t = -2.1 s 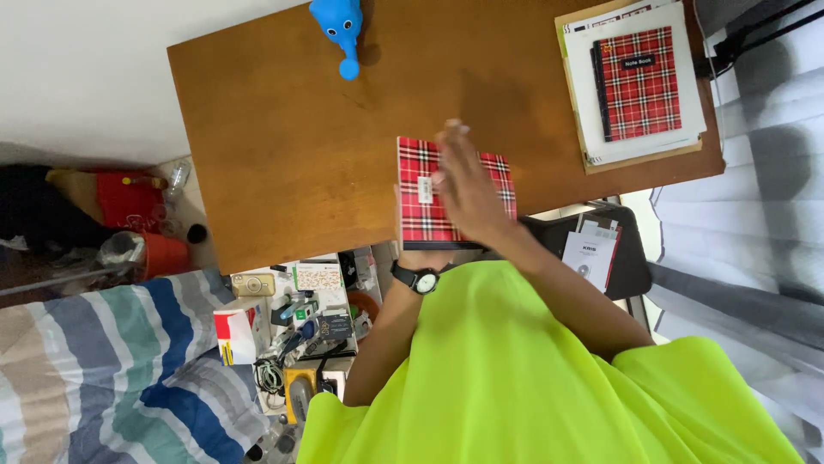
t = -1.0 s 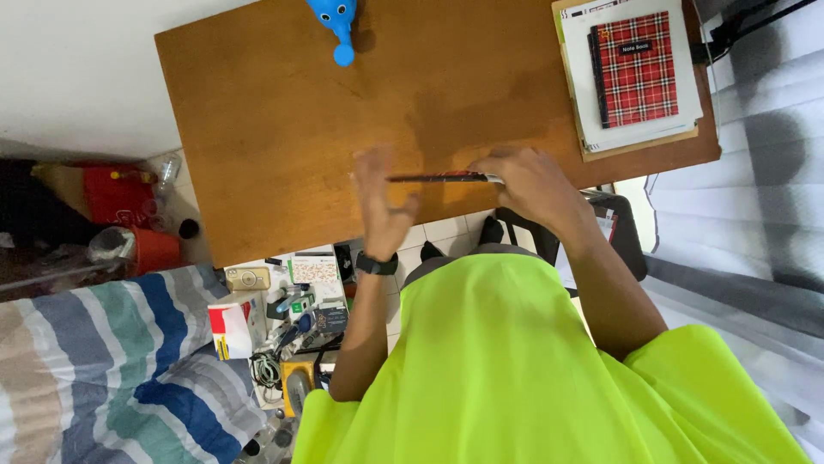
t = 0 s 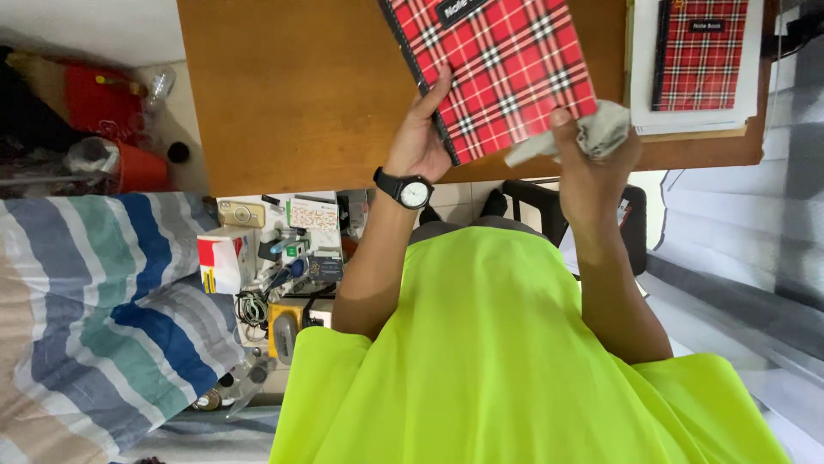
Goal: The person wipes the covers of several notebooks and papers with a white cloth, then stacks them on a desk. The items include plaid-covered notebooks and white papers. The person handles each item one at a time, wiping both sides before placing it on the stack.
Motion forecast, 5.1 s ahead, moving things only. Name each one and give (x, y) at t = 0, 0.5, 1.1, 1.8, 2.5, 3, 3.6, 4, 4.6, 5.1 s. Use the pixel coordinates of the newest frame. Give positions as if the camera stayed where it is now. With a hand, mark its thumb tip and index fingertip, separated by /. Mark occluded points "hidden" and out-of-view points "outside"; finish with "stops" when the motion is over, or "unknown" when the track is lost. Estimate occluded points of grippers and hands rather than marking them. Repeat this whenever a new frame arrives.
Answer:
red plaid notebook: (492, 64) (471, 63) (520, 108) (707, 47) (697, 48) stops
crumpled white cloth: (595, 131) (502, 158) (491, 142) (479, 126) stops
white KRIS manual booklet: (589, 240) (589, 240) (589, 240) (589, 240) (589, 240) (589, 240) (589, 240) (583, 237) (595, 251) (541, 251)
left hand: (446, 76)/(461, 63) (430, 76)/(445, 62) (507, 109)/(503, 109) (646, 95)/(638, 67) (633, 119)/(625, 93) (524, 263)/(525, 257) (557, 259)/(549, 247) (570, 251)/(557, 234) (572, 252)/(569, 249) (531, 243)/(523, 232)
right hand: (557, 111)/(561, 118) (515, 127)/(510, 136) (571, 157)/(555, 152) (733, 97)/(744, 83) (719, 144)/(728, 131) (585, 290)/(584, 285) (582, 266)/(595, 264) (574, 257)/(592, 257) (607, 262)/(609, 258) (570, 251)/(570, 239)

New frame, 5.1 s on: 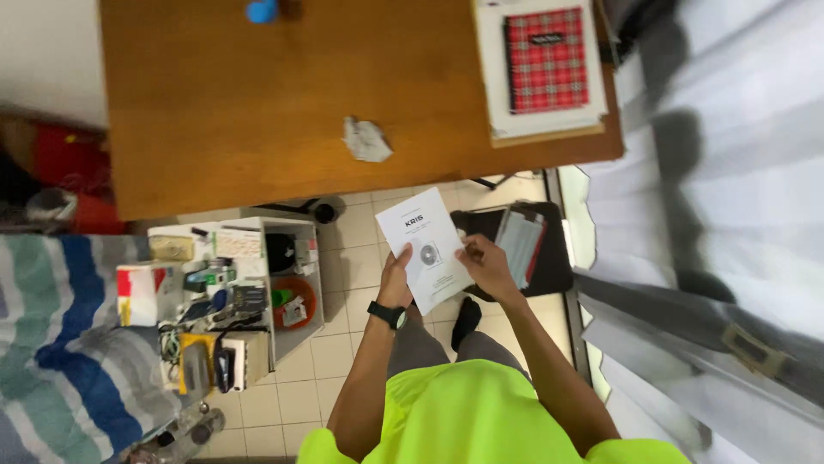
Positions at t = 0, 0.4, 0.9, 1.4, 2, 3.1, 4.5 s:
crumpled white cloth: (367, 139) (367, 139) (302, 156) (299, 155) (307, 137) (362, 115) (340, 142)
white KRIS manual booklet: (426, 249) (340, 212) (320, 174) (308, 143) (298, 106) (354, 130) (357, 135)
left hand: (411, 240)/(411, 232) (326, 207)/(327, 198) (301, 171)/(316, 167) (267, 131)/(298, 138) (252, 83)/(299, 93) (314, 112)/(354, 118) (327, 126)/(359, 127)
right hand: (459, 249)/(460, 238) (363, 163)/(364, 140) (296, 154)/(292, 147) (273, 182)/(275, 173) (280, 173)/(281, 166) (330, 143)/(334, 141) (326, 146)/(328, 133)

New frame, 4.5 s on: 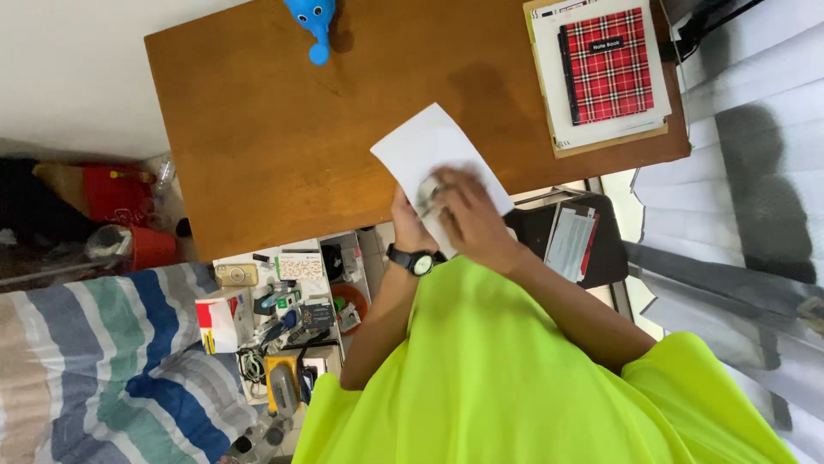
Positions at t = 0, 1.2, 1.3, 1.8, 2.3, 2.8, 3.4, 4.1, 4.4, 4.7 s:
crumpled white cloth: (435, 193) (437, 204) (449, 189) (480, 168) (415, 219) (409, 194) (447, 166) stops
white KRIS manual booklet: (440, 178) (422, 178) (414, 178) (423, 178) (433, 168) (408, 176) (383, 164) (588, 86) (600, 62) (599, 72)
left hand: (414, 174)/(438, 167) (368, 163)/(402, 145) (364, 161)/(394, 144) (379, 153)/(406, 148) (378, 165)/(422, 154) (361, 162)/(401, 150) (347, 149)/(380, 149) (556, 134)/(543, 111) (583, 118)/(563, 99) (575, 134)/(561, 117)
right hand: (434, 206)/(436, 194) (435, 229)/(411, 210) (449, 218)/(428, 199) (463, 182)/(466, 163) (423, 234)/(406, 203) (412, 215)/(394, 188) (461, 159)/(461, 153) (625, 115)/(633, 105) (626, 100)/(647, 78) (663, 126)/(666, 114)

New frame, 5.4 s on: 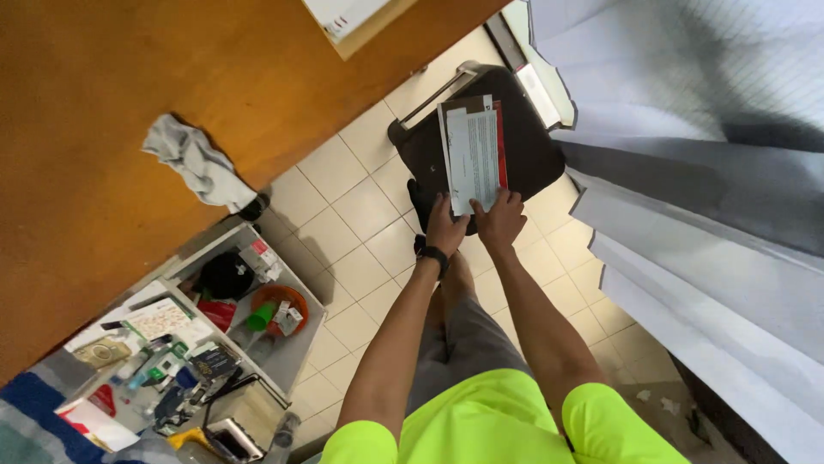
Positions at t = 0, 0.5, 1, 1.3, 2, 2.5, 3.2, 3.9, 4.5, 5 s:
crumpled white cloth: (196, 161) (196, 161) (196, 161) (196, 161) (45, 332) outside outside outside outside outside
pale blue printed envelope: (472, 161) (476, 167) (381, 267) (200, 338) (27, 304) (60, 273) outside outside outside outside
left hand: (468, 215)/(450, 195) (478, 215)/(457, 195) (374, 270)/(383, 253) (178, 346)/(205, 306) outside/(6, 270) outside outside outside outside outside
right hand: (473, 205)/(501, 195) (483, 206)/(494, 208) (419, 305)/(434, 297) (301, 280)/(310, 274) (48, 351)/(41, 361) outside outside outside outside outside

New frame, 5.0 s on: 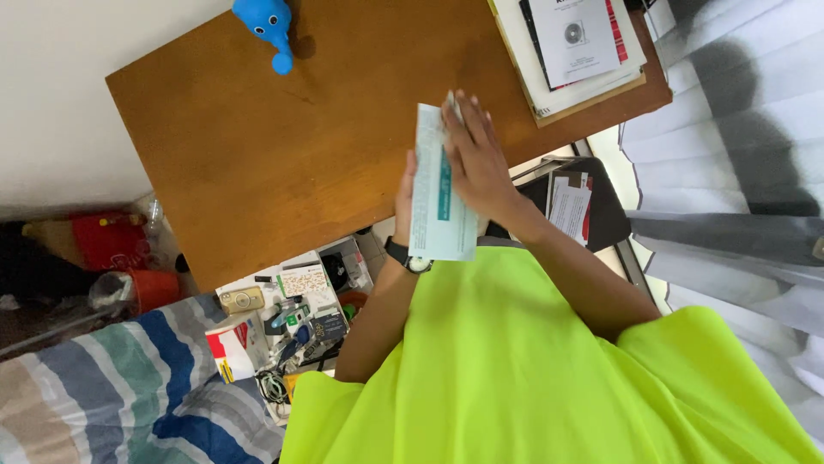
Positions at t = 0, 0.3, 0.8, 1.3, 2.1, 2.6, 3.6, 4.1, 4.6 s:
crumpled white cloth: (452, 106) (433, 172) (459, 168) (410, 155) (432, 183) (409, 120) (432, 146) stops
pale blue printed envelope: (444, 183) (420, 172) (427, 142) (438, 175) (374, 155) (403, 184) (506, 114) (581, 14) (584, 5)
left hand: (385, 160)/(434, 133) (396, 156)/(428, 137) (417, 147)/(387, 132) (392, 168)/(438, 155) (348, 154)/(375, 139) (374, 166)/(408, 152) (483, 138)/(474, 125) (561, 77)/(542, 56) (575, 74)/(555, 53)
right hand: (445, 155)/(430, 117) (431, 204)/(418, 170) (445, 192)/(444, 174) (413, 166)/(414, 125) (435, 193)/(427, 174) (406, 145)/(398, 110) (534, 150)/(540, 134) (597, 52)/(616, 28) (592, 48)/(613, 21)

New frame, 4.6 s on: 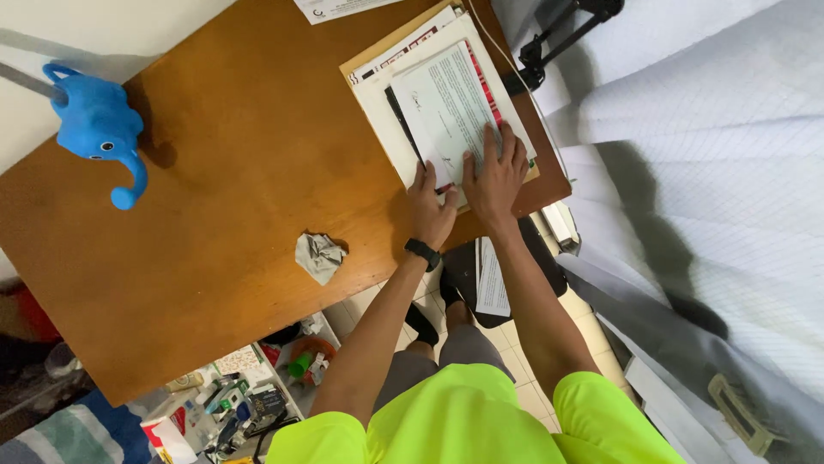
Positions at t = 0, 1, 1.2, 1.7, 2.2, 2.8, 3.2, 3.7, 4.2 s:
crumpled white cloth: (319, 255) (319, 255) (319, 255) (319, 255) (319, 255) (319, 255) (319, 255) (305, 271) (199, 337)
pale blue printed envelope: (451, 113) hidden hidden hidden hidden (447, 134) stops
narrow white printed leaflet: (492, 280) (492, 280) (492, 280) (496, 280) (500, 300) (432, 378) (307, 374) (230, 328) (204, 359)
left hand: (452, 188)/(430, 160) (464, 336)/(461, 320) (477, 328)/(474, 309) (485, 320)/(484, 299) (486, 322)/(474, 308) (429, 384)/(439, 364) (291, 370)/(327, 339) (194, 316)/(251, 298) (175, 339)/(216, 329)
right hand: (470, 155)/(487, 127) (493, 330)/(503, 324) (494, 317)/(510, 312) (495, 306)/(505, 306) (505, 319)/(508, 320) (457, 385)/(471, 385) (353, 343)/(354, 334) (299, 280)/(292, 277) (197, 364)/(188, 333)

